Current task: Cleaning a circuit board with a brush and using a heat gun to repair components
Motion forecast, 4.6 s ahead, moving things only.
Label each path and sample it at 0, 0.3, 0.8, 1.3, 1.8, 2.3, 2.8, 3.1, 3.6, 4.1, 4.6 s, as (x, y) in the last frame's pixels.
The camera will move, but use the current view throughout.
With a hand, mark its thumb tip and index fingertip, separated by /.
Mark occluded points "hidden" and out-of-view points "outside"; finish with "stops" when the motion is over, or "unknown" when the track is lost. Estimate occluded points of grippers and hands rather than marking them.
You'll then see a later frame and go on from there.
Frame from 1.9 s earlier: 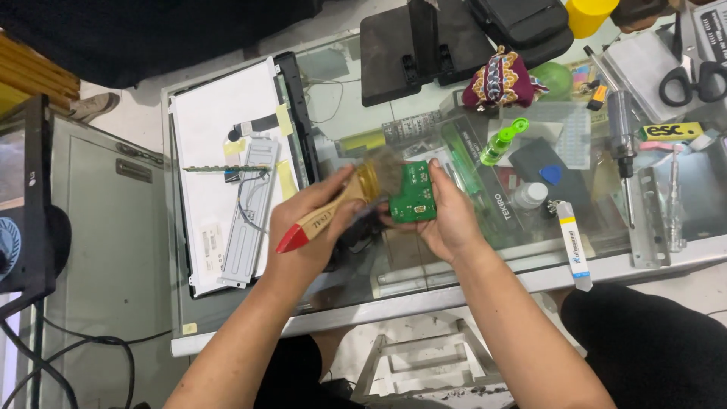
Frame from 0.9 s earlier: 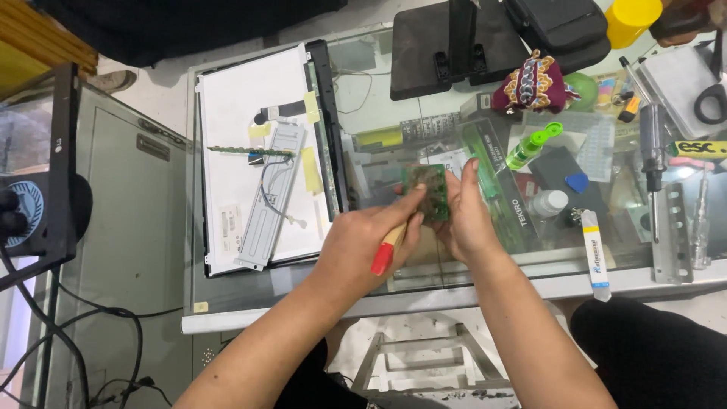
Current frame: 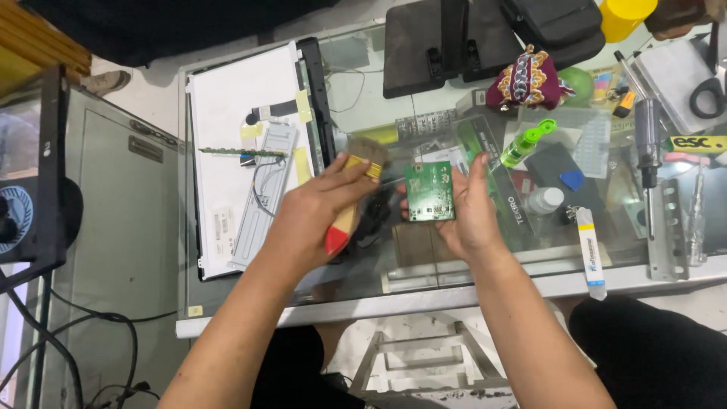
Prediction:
wooden paintbrush with red tip: (352, 191) (362, 208) (371, 229) (384, 231) (365, 205) (372, 198) (350, 190) (387, 224) (399, 235) (406, 238) (390, 225)
square green circuit board: (431, 191) (426, 194) (426, 194) (422, 196) (421, 201) (413, 225) (426, 196) (427, 197) (415, 205) (411, 204) (418, 208)
left hand: (363, 210)/(379, 187) (369, 229)/(393, 205) (381, 243)/(408, 231) (398, 246)/(408, 238) (388, 222)/(391, 209) (390, 209)/(394, 200) (368, 191)/(371, 186) (408, 237)/(413, 228) (417, 252)/(424, 241) (425, 256)/(426, 243) (416, 238)/(417, 222)
right hand: (490, 158)/(418, 168) (478, 159)/(411, 176) (469, 157)/(414, 171) (467, 165)/(421, 179) (464, 164)/(420, 176) (446, 156)/(402, 187) (460, 149)/(417, 166) (467, 153)/(411, 170) (468, 162)/(390, 189) (471, 158)/(387, 184) (463, 161)/(397, 183)

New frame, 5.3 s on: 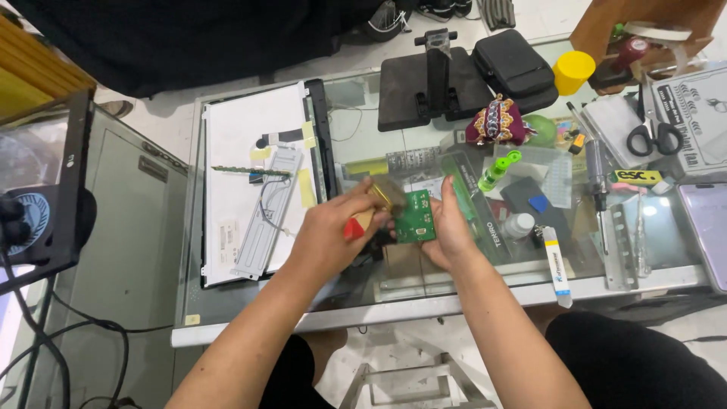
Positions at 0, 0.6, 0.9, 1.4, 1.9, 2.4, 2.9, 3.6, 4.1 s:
wooden paintbrush with red tip: (375, 204) (387, 221) (389, 217) (364, 203) (394, 238) (407, 245) (399, 268) (416, 316) (414, 308)
square green circuit board: (413, 217) (413, 218) (426, 217) (418, 222) (416, 218) (425, 211) (427, 209) (474, 206) (474, 221)
left hand: (394, 225)/(393, 217) (399, 236)/(398, 226) (403, 229)/(404, 224) (381, 209)/(384, 191) (403, 243)/(419, 246) (421, 248)/(437, 233) (405, 273)/(427, 259) (439, 326)/(430, 315) (434, 314)/(432, 305)
right hand: (449, 177)/(394, 198) (441, 172)/(390, 194) (458, 178)/(405, 187) (455, 185)/(401, 194) (445, 192)/(398, 192) (458, 186)/(408, 186) (474, 187)/(416, 183) (553, 155)/(449, 175) (551, 162)/(444, 189)

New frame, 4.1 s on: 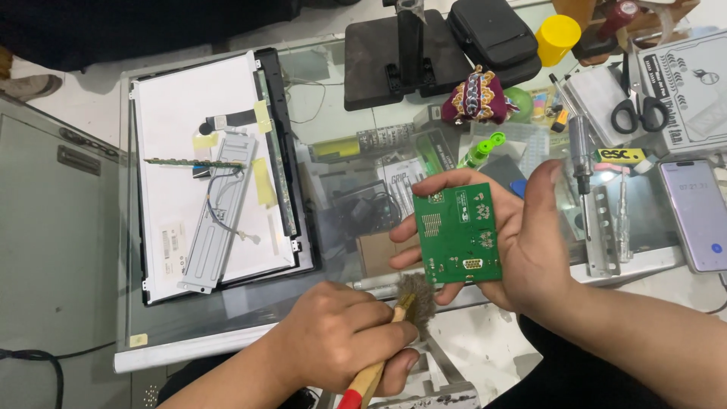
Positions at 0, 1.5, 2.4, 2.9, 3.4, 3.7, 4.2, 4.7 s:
wooden paintbrush with red tip: (389, 339) (362, 303) (363, 254) (365, 256) (361, 304) (368, 307) (352, 287) (347, 280)
square green circuit board: (458, 234) (431, 245) (438, 242) (433, 242) (424, 232) (417, 232) (416, 230) (417, 225)
left hand: (412, 346)/(410, 333) (402, 318)/(397, 288) (418, 294)/(388, 233) (416, 296)/(388, 235) (373, 290)/(382, 288) (382, 302)/(383, 305) (388, 281)/(396, 281) (374, 270)/(389, 288)
right hand: (554, 163)/(421, 193) (485, 178)/(388, 208) (510, 186)/(419, 201) (498, 179)/(408, 201) (484, 194)/(410, 196) (474, 210)/(404, 201) (479, 237)/(412, 200) (476, 232)/(413, 195)

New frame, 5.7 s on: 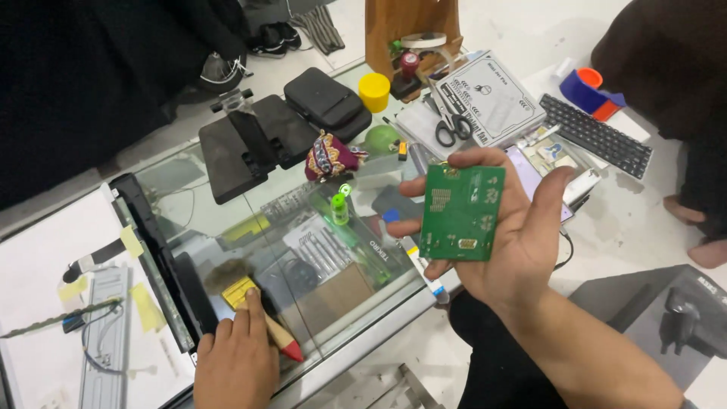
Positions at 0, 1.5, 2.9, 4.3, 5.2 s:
square green circuit board: (461, 212) (343, 328) (354, 308) (359, 316) (416, 219)
small green flip-cap bottle: (340, 207) (329, 338) (294, 314) (309, 312) (352, 195)
left hand: (267, 343)/(250, 289) (340, 356)/(340, 326) (287, 328)/(295, 305) (314, 327)/(307, 305) (365, 203)/(343, 179)
right hand: (569, 175)/(454, 169) (366, 253)/(312, 306) (385, 237)/(328, 283) (380, 240)/(327, 287) (462, 165)/(405, 181)

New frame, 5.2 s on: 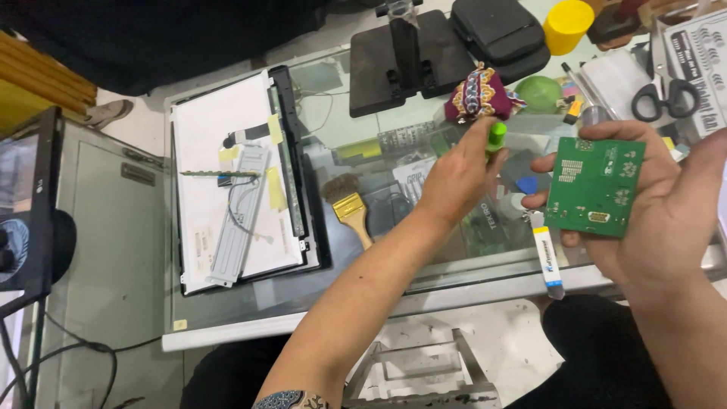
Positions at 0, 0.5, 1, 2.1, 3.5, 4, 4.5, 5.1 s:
wooden paintbrush with red tip: (357, 222) (357, 222) (343, 208) (300, 276) (313, 287) (318, 268) (303, 282) (391, 302)
square green circuit board: (594, 187) (571, 194) (480, 238) (452, 262) (453, 259) (464, 252) (465, 244) (450, 276)
left hand: (505, 155)/(492, 120) (422, 200)/(427, 191) (355, 218)/(341, 208) (308, 261)/(322, 264) (377, 283)/(340, 296) (335, 264)/(338, 216) (315, 279)/(329, 239) (398, 327)/(408, 304)
right hand: (723, 132)/(594, 138) (640, 140)/(566, 149) (549, 176)/(462, 200) (505, 204)/(432, 235) (507, 222)/(437, 234) (527, 199)/(448, 221) (528, 197)/(451, 215) (496, 210)/(423, 244)

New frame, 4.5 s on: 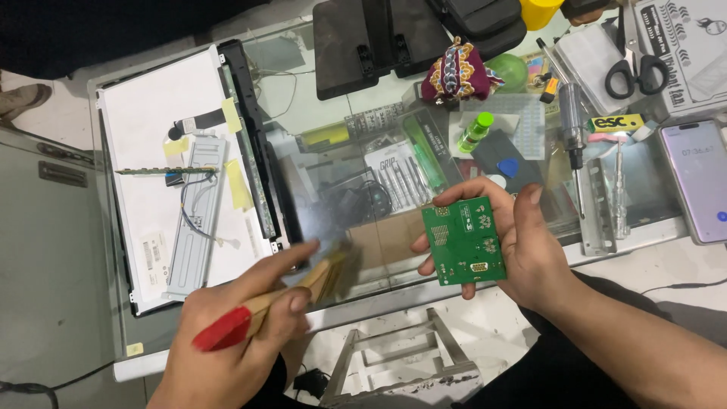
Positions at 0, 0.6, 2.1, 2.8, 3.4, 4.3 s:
wooden paintbrush with red tip: (284, 298) (394, 318) (396, 379) (313, 277) (326, 264) (332, 275)
square green circuit board: (465, 240) (447, 274) (435, 284) (445, 279) (437, 294) (430, 281)
left hand: (299, 294)/(310, 244) (404, 344)/(417, 321) (396, 403)/(407, 383) (299, 289)/(312, 263) (350, 269)/(347, 262) (347, 274)/(349, 265)
right hand: (536, 186)/(444, 207) (496, 201)/(413, 239) (509, 240)/(412, 255) (509, 213)/(422, 249) (478, 221)/(405, 275) (476, 229)/(394, 244)

